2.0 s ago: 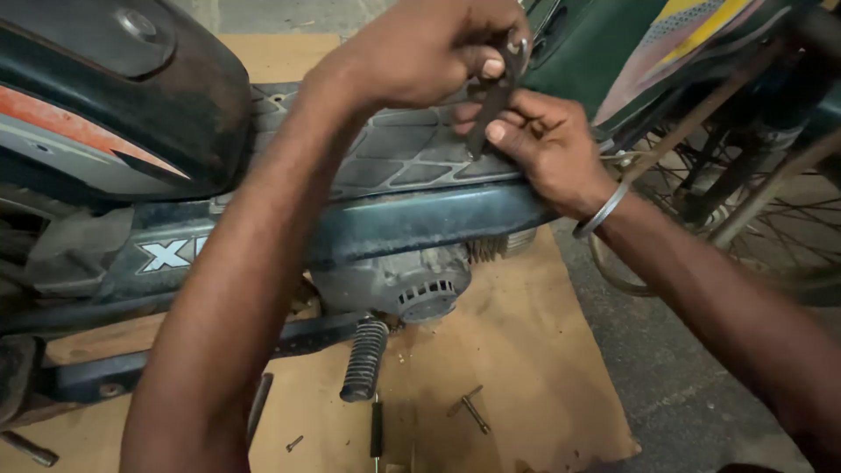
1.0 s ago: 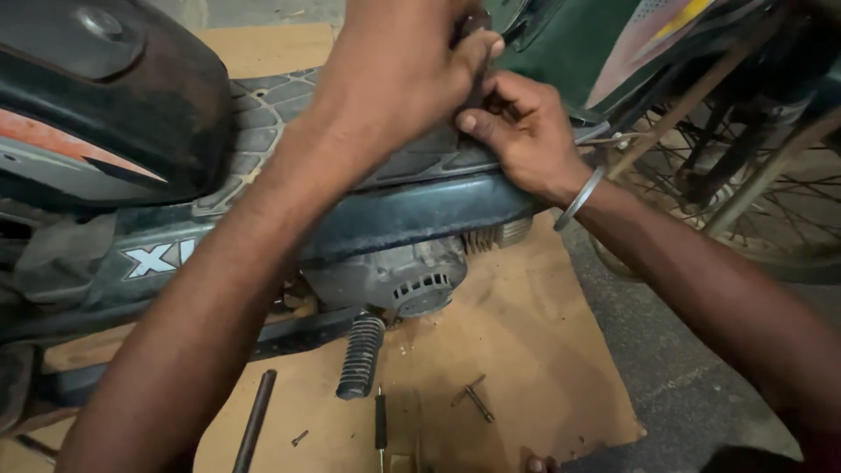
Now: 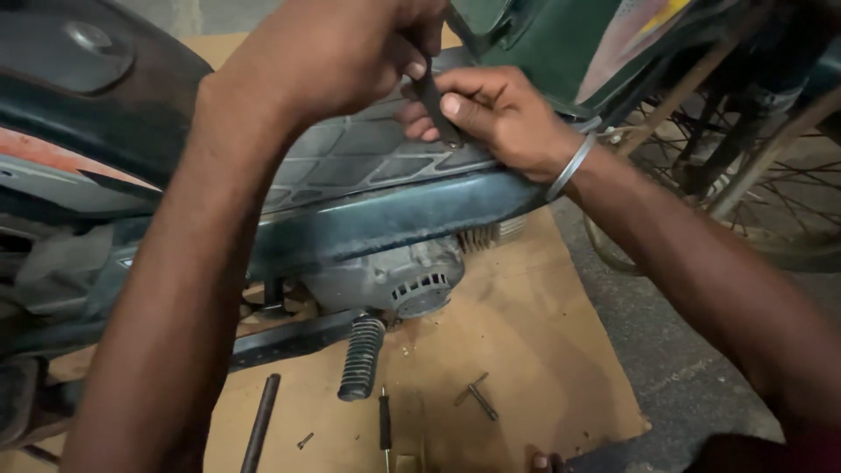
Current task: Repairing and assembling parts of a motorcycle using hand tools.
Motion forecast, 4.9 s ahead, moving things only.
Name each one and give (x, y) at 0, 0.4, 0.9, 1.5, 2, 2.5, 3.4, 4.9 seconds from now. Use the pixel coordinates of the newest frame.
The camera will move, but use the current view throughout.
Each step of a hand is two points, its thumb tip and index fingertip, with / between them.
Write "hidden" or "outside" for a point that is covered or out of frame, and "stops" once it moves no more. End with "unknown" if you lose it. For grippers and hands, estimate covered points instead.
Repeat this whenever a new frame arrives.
flat metal spanner: (432, 97) (421, 89) (409, 75) (432, 93) (461, 199) (483, 192) (488, 180) (397, 117)
left hand: (411, 64)/(419, 44) (431, 66)/(424, 56) (405, 40)/(382, 18) (425, 100)/(441, 69) (466, 274)/(466, 262) (515, 249)/(529, 213) (545, 239)/(550, 217) (349, 100)/(368, 76)
right hand: (441, 103)/(413, 104) (431, 107)/(413, 104) (414, 103)/(416, 101) (445, 130)/(449, 116) (482, 208)/(459, 181) (495, 203)/(476, 169) (499, 179)/(480, 157) (449, 185)/(443, 146)

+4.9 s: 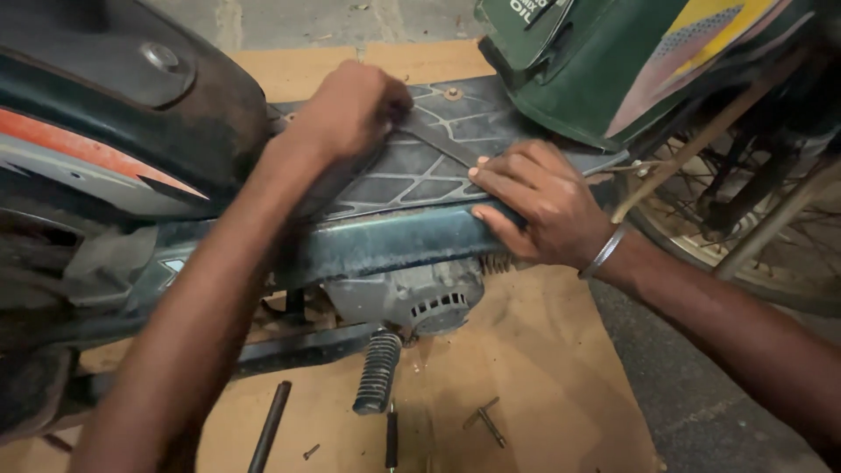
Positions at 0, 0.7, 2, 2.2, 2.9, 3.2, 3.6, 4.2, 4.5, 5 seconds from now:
flat metal spanner: (431, 143) (473, 137) (488, 226) (490, 224) (507, 216) (517, 212) (518, 203) (497, 205) (455, 205) (440, 148)
left hand: (385, 123)/(405, 103) (475, 70)/(480, 17) (498, 305)/(515, 296) (504, 303)/(520, 296) (548, 273)/(554, 272) (573, 274)/(579, 265) (578, 256)/(575, 249) (539, 281)/(539, 275) (423, 273)/(429, 265) (401, 131)/(393, 130)
right hand: (479, 211)/(476, 174) (480, 209)/(471, 174) (511, 199)/(493, 187) (510, 200)/(495, 187) (519, 190)/(497, 176) (516, 198)/(488, 174) (539, 214)/(479, 172) (520, 190)/(478, 169) (523, 189)/(477, 166) (538, 187)/(485, 165)

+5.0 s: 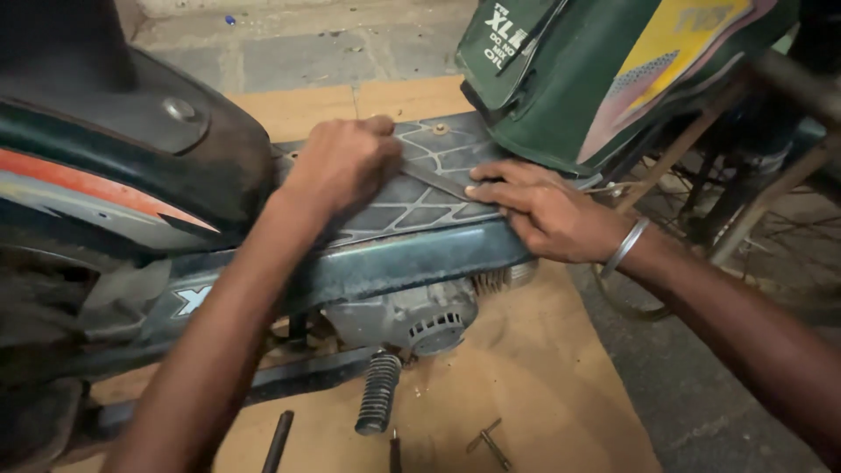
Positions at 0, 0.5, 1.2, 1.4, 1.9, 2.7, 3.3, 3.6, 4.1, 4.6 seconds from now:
flat metal spanner: (427, 177) (441, 168) (431, 221) (436, 233) (462, 222) (473, 211) (481, 200) (459, 214) (464, 219) (467, 218)
left hand: (392, 163)/(384, 163) (407, 150)/(413, 143) (420, 238)/(411, 211) (435, 259)/(432, 214) (508, 280)/(467, 267) (532, 266)/(495, 259) (500, 239)/(472, 215) (471, 267)/(446, 242) (476, 278)/(454, 216) (497, 266)/(457, 255)
right hand: (518, 210)/(469, 191) (500, 206)/(483, 182) (489, 214)/(456, 194) (487, 216)/(451, 197) (494, 210)/(465, 196) (512, 208)/(469, 195) (507, 204)/(474, 182) (499, 197)/(475, 185) (502, 197)/(475, 187) (513, 203)/(473, 192)

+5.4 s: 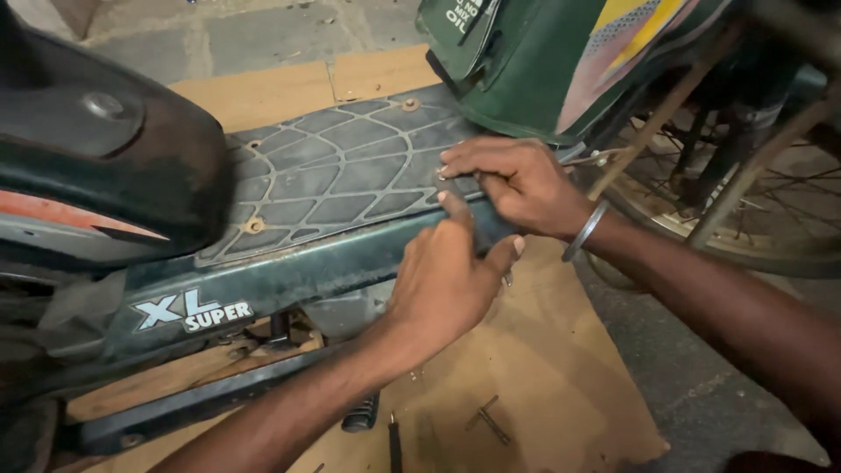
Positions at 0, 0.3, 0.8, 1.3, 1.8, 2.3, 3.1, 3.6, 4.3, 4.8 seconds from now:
flat metal spanner: (463, 210) (467, 206) (453, 218) (461, 218) (475, 208) (472, 206) (405, 197) (404, 156) (481, 246) (495, 158)
left hand: (514, 244)/(442, 201) (496, 220)/(471, 207) (471, 242)/(457, 227) (488, 228)/(485, 254) (501, 209)/(509, 235) (494, 207)/(503, 228) (389, 193)/(343, 214) (378, 150)/(366, 136) (463, 271)/(451, 252) (400, 251)/(377, 194)
right hand: (497, 177)/(451, 169) (499, 176)/(453, 160) (484, 179)/(448, 170) (483, 172)/(453, 158) (496, 172)/(455, 168) (496, 180)/(434, 168) (484, 172)/(452, 154) (487, 170)/(461, 151) (480, 192)/(440, 229) (514, 170)/(507, 141)

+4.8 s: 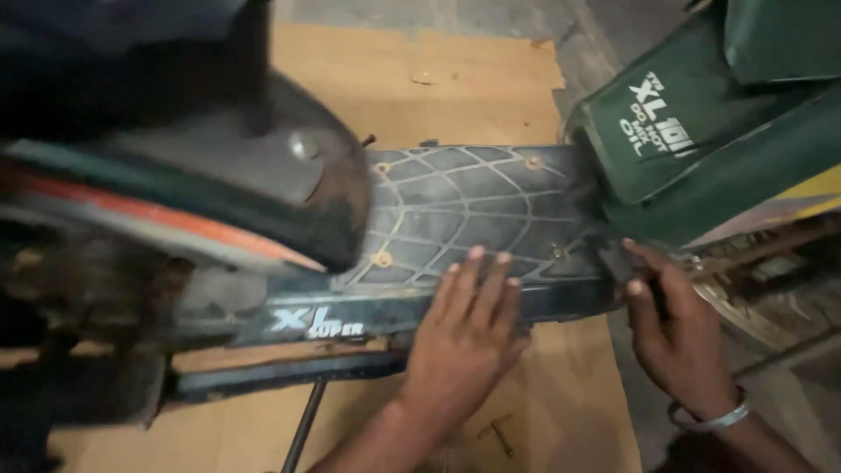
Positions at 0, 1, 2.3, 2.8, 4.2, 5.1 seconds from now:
flat metal spanner: (615, 260) (587, 255) (587, 287) (559, 279) (595, 282) (562, 278)
left hand: (522, 342)/(514, 286) (543, 272)/(562, 240) (557, 267)/(571, 245) (540, 252)/(565, 247) (530, 269)/(572, 254) (522, 264)/(563, 253)
right hand: (633, 282)/(630, 247) (593, 289)/(575, 248) (609, 357)/(615, 299) (529, 338)/(546, 316) (619, 346)/(615, 291) (562, 344)/(563, 290)

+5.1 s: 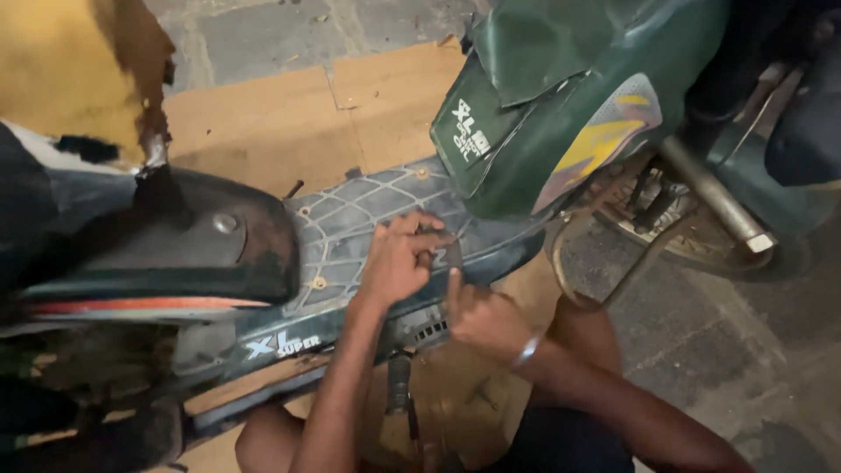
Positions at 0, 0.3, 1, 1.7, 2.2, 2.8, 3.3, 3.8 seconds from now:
flat metal spanner: (455, 260) (447, 258) (472, 249) (465, 254) (456, 253) (471, 246) (439, 258) (475, 264)
right hand: (472, 308)/(458, 269) (444, 298)/(447, 262) (508, 279)/(483, 255) (491, 294)/(473, 261) (458, 295)/(456, 262) (506, 279)/(484, 252) (460, 297)/(438, 265) (507, 303)/(479, 277)

